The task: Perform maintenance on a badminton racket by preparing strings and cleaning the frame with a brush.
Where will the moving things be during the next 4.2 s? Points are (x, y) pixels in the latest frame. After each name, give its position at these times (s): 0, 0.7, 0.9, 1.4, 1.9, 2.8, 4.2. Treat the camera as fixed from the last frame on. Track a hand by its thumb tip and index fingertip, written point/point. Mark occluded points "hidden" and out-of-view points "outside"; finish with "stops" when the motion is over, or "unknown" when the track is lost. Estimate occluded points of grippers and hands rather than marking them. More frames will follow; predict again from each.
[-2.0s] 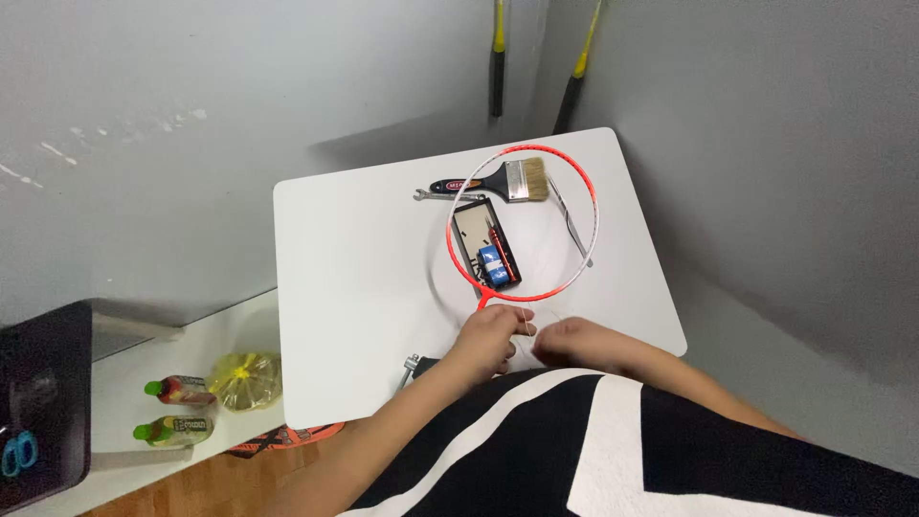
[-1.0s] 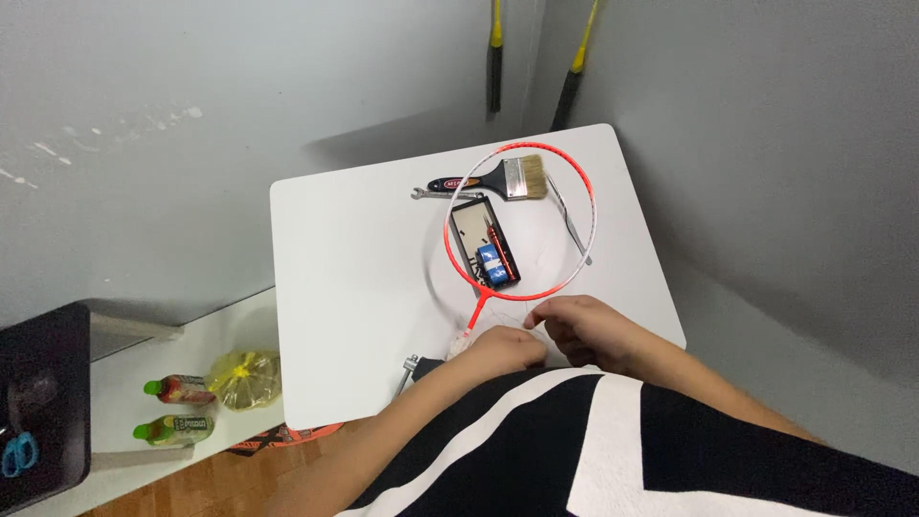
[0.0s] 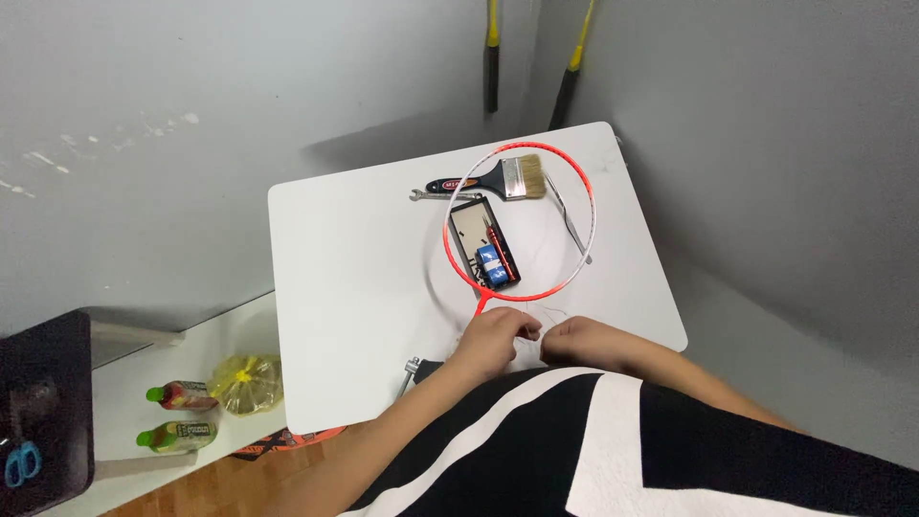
thin white racket string: (540, 329) (535, 330) (526, 324) (536, 327) (526, 325) (528, 313) (526, 326)
left hand: (522, 321)/(534, 330) (527, 320)/(530, 330) (538, 354)/(537, 361) (527, 332)/(532, 342) (518, 318)/(526, 310) (533, 322)/(530, 341) (533, 354)/(529, 364)
right hand: (546, 350)/(560, 366) (543, 346)/(550, 367) (544, 313)/(527, 332) (540, 337)/(540, 356) (533, 331)/(532, 346) (536, 321)/(528, 338) (545, 310)/(521, 326)

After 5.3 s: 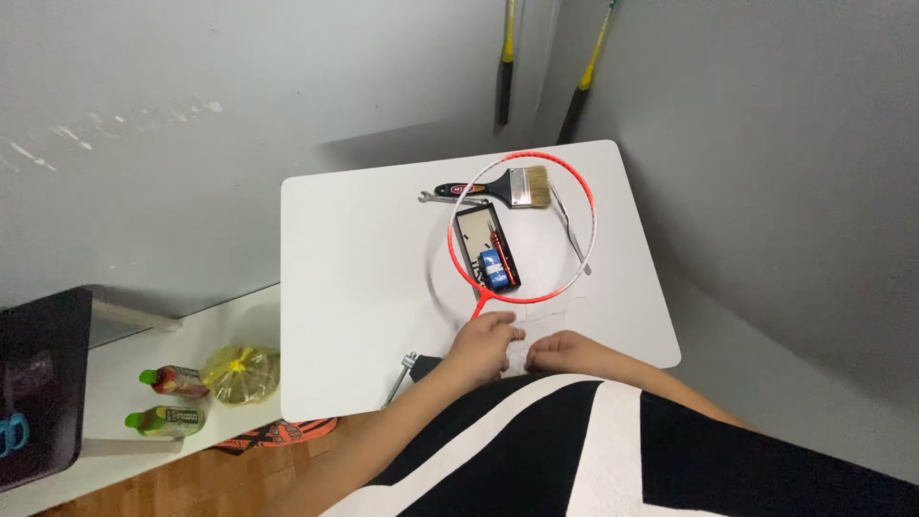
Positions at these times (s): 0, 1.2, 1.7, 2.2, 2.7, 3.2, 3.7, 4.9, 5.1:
thin white racket string: (523, 345) (518, 352) (526, 355) (531, 354) (528, 348) (534, 335) (553, 364) stops
curved silver metal tool: (567, 227) (567, 227) (567, 227) (567, 227) (567, 227) (567, 227) (585, 269) (513, 227) (515, 224)
left hand: (510, 330)/(517, 320) (523, 372)/(505, 378) (520, 332)/(522, 342) (523, 378)/(518, 363) (517, 350)/(525, 334) (541, 371)/(531, 382) (542, 370)/(530, 380) (540, 369)/(526, 380) (545, 375)/(533, 385)
right hand: (532, 360)/(529, 373) (523, 350)/(529, 367) (529, 375)/(539, 382) (530, 394)/(528, 394) (530, 348)/(550, 373) (542, 317)/(533, 329) (585, 320)/(610, 319) (546, 250)/(576, 266) (574, 303)/(585, 310)

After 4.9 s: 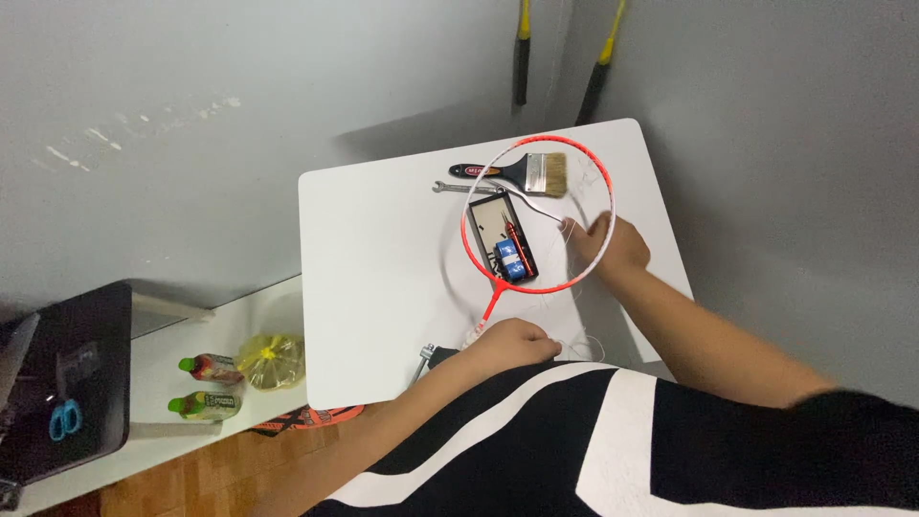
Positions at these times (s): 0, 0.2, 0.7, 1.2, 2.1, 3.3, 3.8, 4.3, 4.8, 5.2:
thin white racket string: (572, 346) (576, 346) (560, 326) (561, 330) (545, 323) (564, 317) (572, 335) (558, 323) (589, 336) (614, 314)
left hand: (557, 348)/(544, 359) (563, 354)/(551, 363) (559, 358)/(559, 361) (553, 333)/(557, 345) (554, 357)/(551, 364) (550, 342)/(543, 353) (552, 346)/(555, 354) (554, 346)/(548, 354) (569, 316)/(573, 333) (559, 318)/(565, 328)
right hand: (564, 225)/(596, 241) (594, 279)/(606, 286) (555, 301)/(577, 328) (567, 317)/(554, 327) (548, 306)/(532, 328) (579, 277)/(591, 303) (587, 358)/(575, 348) (563, 313)/(562, 329) (614, 356)/(622, 361) (618, 255)/(658, 238)

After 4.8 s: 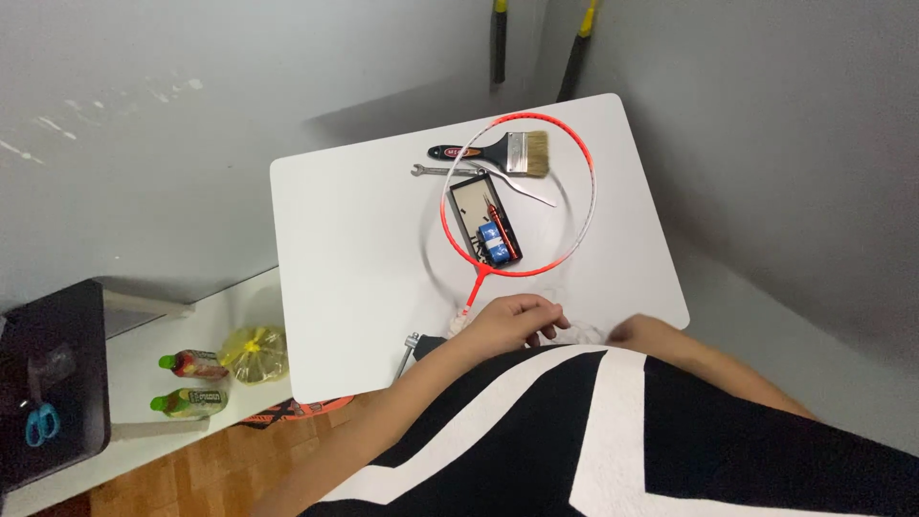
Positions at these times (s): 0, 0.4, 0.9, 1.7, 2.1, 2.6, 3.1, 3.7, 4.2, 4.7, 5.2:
thin white racket string: (577, 329) (601, 306) (583, 299) (556, 271) (559, 274) (559, 268) (559, 275) (556, 289) (551, 278) (574, 239) (572, 210)
left hand: (557, 309)/(561, 326) (547, 311)/(553, 321) (535, 313)/(540, 324) (531, 311)/(536, 322) (533, 311)/(539, 323) (532, 310)/(537, 322) (529, 311)/(536, 321) (523, 304)/(509, 289) (523, 266)/(536, 293) (575, 253)/(578, 256) (570, 268)/(564, 251)
right hand: (602, 347)/(610, 352) (603, 248)/(642, 229) (579, 141)/(581, 150) (579, 142)/(584, 145) (595, 133)/(603, 138) (580, 142)/(581, 147) (653, 66)/(676, 87) (696, 49)/(725, 70) (566, 222)/(556, 234) (582, 175)/(555, 189) (601, 112)/(607, 121)

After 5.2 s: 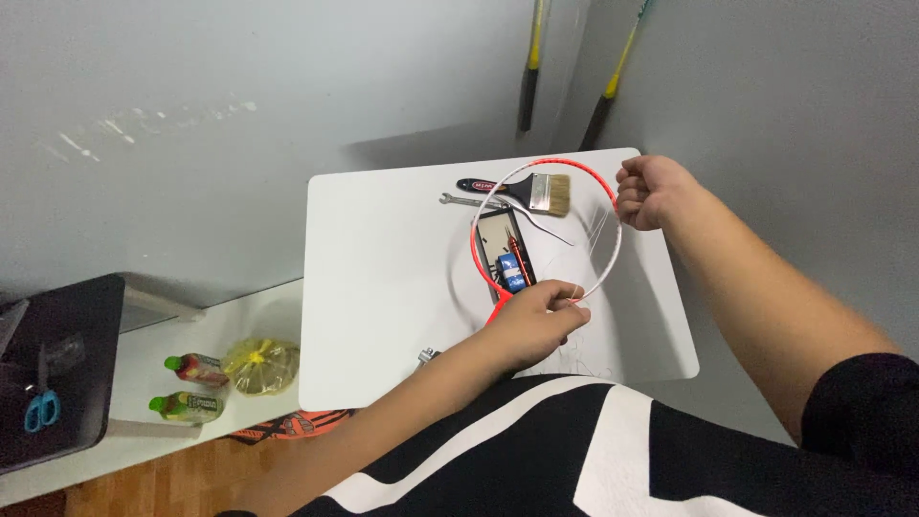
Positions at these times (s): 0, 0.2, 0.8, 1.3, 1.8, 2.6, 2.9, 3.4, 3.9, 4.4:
thin white racket string: (590, 256) (591, 259) (619, 249) (546, 301) (605, 311) (555, 309) (557, 295) (626, 316) (629, 288) (559, 333)
left hand: (587, 313)/(581, 295) (585, 314)/(581, 297) (580, 310)/(576, 325) (533, 247)/(570, 261) (604, 342)/(597, 361) (536, 282)/(517, 272) (555, 261)/(573, 279) (614, 348)/(610, 349) (606, 374)/(604, 376) (516, 240)/(563, 260)
right hand: (622, 164)/(628, 173) (625, 173)/(643, 178) (716, 109)/(704, 112) (563, 299)/(556, 321) (617, 216)/(588, 229) (625, 174)/(637, 191) (556, 306)/(561, 330) (640, 255)/(630, 237) (644, 148)/(658, 157) (556, 281)/(550, 301)

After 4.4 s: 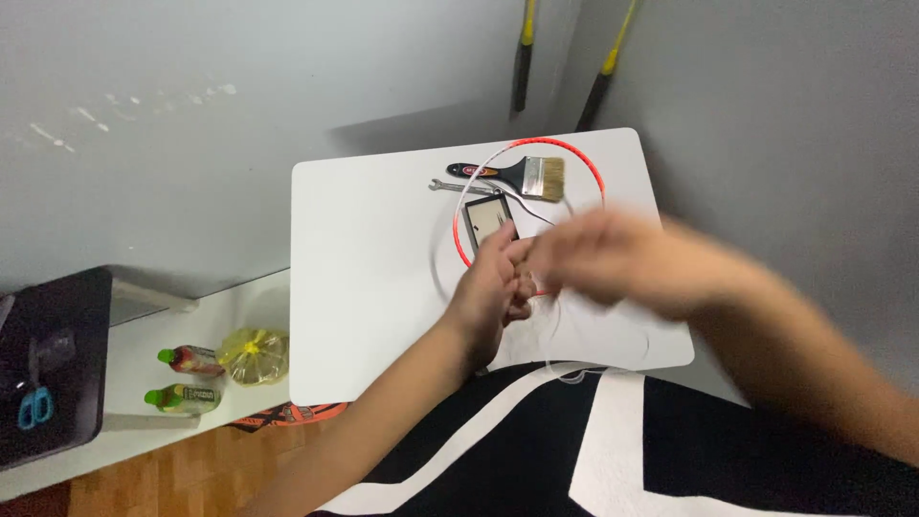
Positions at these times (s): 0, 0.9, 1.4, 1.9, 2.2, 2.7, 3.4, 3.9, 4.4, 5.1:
thin white racket string: (551, 323) (502, 305) (510, 351) (608, 273) (517, 287) (588, 262) (584, 252) (588, 248) (527, 292) (594, 277)
left hand: (507, 228)/(556, 248) (522, 231)/(544, 256) (542, 248)/(585, 283) (598, 367)/(581, 392) (516, 221)/(559, 253) (587, 297)/(576, 322) (583, 306)/(587, 323) (573, 293)/(586, 307) (542, 227)/(559, 252) (581, 305)/(575, 319)
right hand: (549, 271)/(543, 291) (521, 347)/(522, 358) (675, 130)/(674, 161) (635, 174)/(611, 186) (573, 273)/(566, 314) (616, 174)/(581, 177) (619, 152)/(632, 152) (636, 109)/(662, 121) (535, 344)/(542, 364) (657, 99)/(672, 110)

